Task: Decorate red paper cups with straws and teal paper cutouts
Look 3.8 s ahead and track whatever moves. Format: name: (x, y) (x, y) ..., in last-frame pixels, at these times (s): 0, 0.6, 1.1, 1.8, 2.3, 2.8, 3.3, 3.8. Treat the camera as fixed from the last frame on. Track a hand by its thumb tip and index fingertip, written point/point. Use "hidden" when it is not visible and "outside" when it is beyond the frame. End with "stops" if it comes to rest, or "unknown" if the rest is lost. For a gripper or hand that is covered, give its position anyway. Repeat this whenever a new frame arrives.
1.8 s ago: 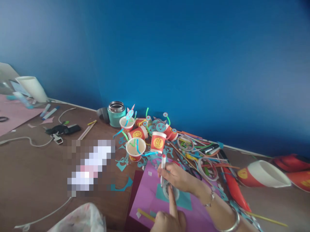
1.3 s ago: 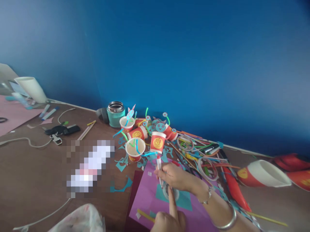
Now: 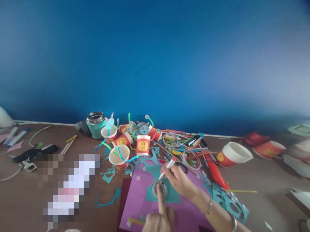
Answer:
white marker with red end: (167, 168) (183, 191) (186, 205) (190, 209) (170, 186) (168, 183) (168, 186) (169, 189)
right hand: (163, 168)/(161, 175) (175, 187)/(171, 189) (177, 197)/(173, 200) (183, 199)/(176, 200) (171, 197)/(159, 176) (169, 198)/(157, 173) (166, 197)/(158, 173) (167, 199)/(160, 172)

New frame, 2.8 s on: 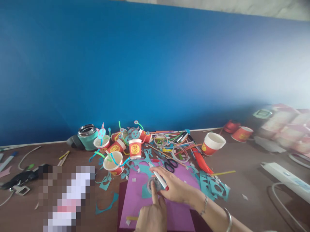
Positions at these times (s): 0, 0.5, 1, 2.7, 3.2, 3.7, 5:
white marker with red end: (160, 179) (161, 181) (162, 184) (147, 213) (137, 217) (129, 218) (144, 219)
right hand: (162, 191)/(149, 171) (160, 192)/(150, 171) (161, 193)/(152, 170) (158, 205)/(144, 195) (148, 207)/(141, 199) (141, 209)/(136, 201) (150, 212)/(142, 207)

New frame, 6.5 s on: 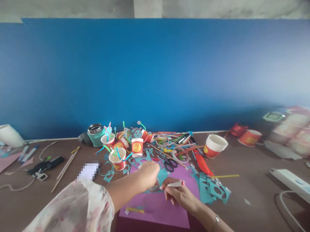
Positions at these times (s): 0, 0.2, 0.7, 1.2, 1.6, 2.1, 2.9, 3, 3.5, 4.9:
white marker with red end: (174, 184) (175, 182) (180, 178) (167, 192) (156, 160) (163, 166) (173, 170) (173, 170) (170, 173) (172, 173)
clear tape roll: (154, 185) (153, 185) (147, 183) (131, 181) (127, 182) (126, 182) (126, 182) (126, 182) (148, 182) (158, 181)
red marker cap: (156, 159) (156, 159) (156, 159) (156, 159) (156, 162) (155, 166) (148, 167) (148, 168) hidden (146, 167)
left hand: (156, 184)/(154, 177) (156, 184)/(154, 178) (144, 187)/(145, 173) (130, 184)/(130, 170) (146, 197)/(147, 192) (150, 176)/(151, 165) (146, 177)/(152, 166) (141, 179)/(146, 164) (142, 189)/(147, 170) (155, 192)/(158, 172)
right hand: (165, 188)/(162, 191) (165, 184)/(164, 188) (170, 176)/(167, 180) (166, 199)/(158, 189) (161, 164)/(153, 157) (153, 165)/(156, 159) (164, 164)/(164, 170) (165, 163)/(164, 170) (162, 166)/(161, 172) (163, 167)/(162, 170)

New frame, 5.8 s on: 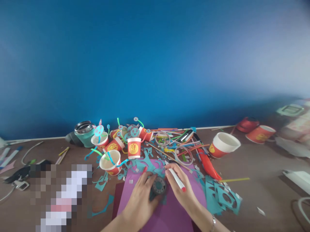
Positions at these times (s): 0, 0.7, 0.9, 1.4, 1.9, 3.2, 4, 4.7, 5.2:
white marker with red end: (176, 178) (175, 185) (175, 194) (170, 203) (165, 203) (172, 200) (172, 186) (172, 175) (172, 177)
clear tape roll: (159, 186) (159, 186) (158, 187) (156, 187) (153, 188) (156, 187) (158, 187) (160, 198) (159, 196)
left hand: (156, 196)/(159, 177) (158, 195)/(160, 177) (158, 195)/(160, 178) (156, 197)/(160, 179) (152, 195)/(160, 184) (158, 197)/(160, 178) (161, 197)/(161, 181) (160, 208)/(162, 187) (159, 208)/(162, 188)
right hand: (166, 171)/(165, 171) (168, 181)/(169, 185) (168, 191)/(168, 195) (167, 194)/(162, 199) (165, 199)/(157, 194) (166, 193)/(164, 197) unknown

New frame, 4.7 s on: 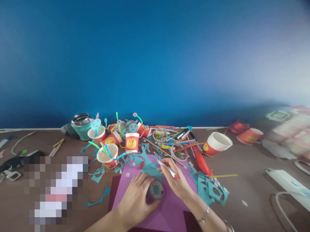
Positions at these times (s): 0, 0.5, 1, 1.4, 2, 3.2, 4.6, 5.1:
white marker with red end: (168, 169) (168, 172) (168, 173) (168, 173) (175, 203) (162, 217) (162, 211) (165, 170)
left hand: (155, 199)/(158, 181) (154, 199)/(157, 181) (158, 204)/(156, 183) stops
right hand: (162, 166)/(161, 166) (162, 167)/(161, 166) (162, 169)/(160, 167) (162, 169)/(160, 168) (168, 193)/(165, 198) (163, 201)/(159, 205) (160, 204)/(159, 205) (162, 166)/(163, 174)

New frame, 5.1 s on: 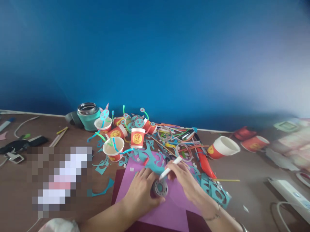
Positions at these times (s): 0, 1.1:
white marker with red end: (170, 168) (174, 158)
left hand: (161, 199)/(160, 183) (144, 162)/(145, 161)
right hand: (168, 165)/(168, 172) (174, 154)/(166, 152)

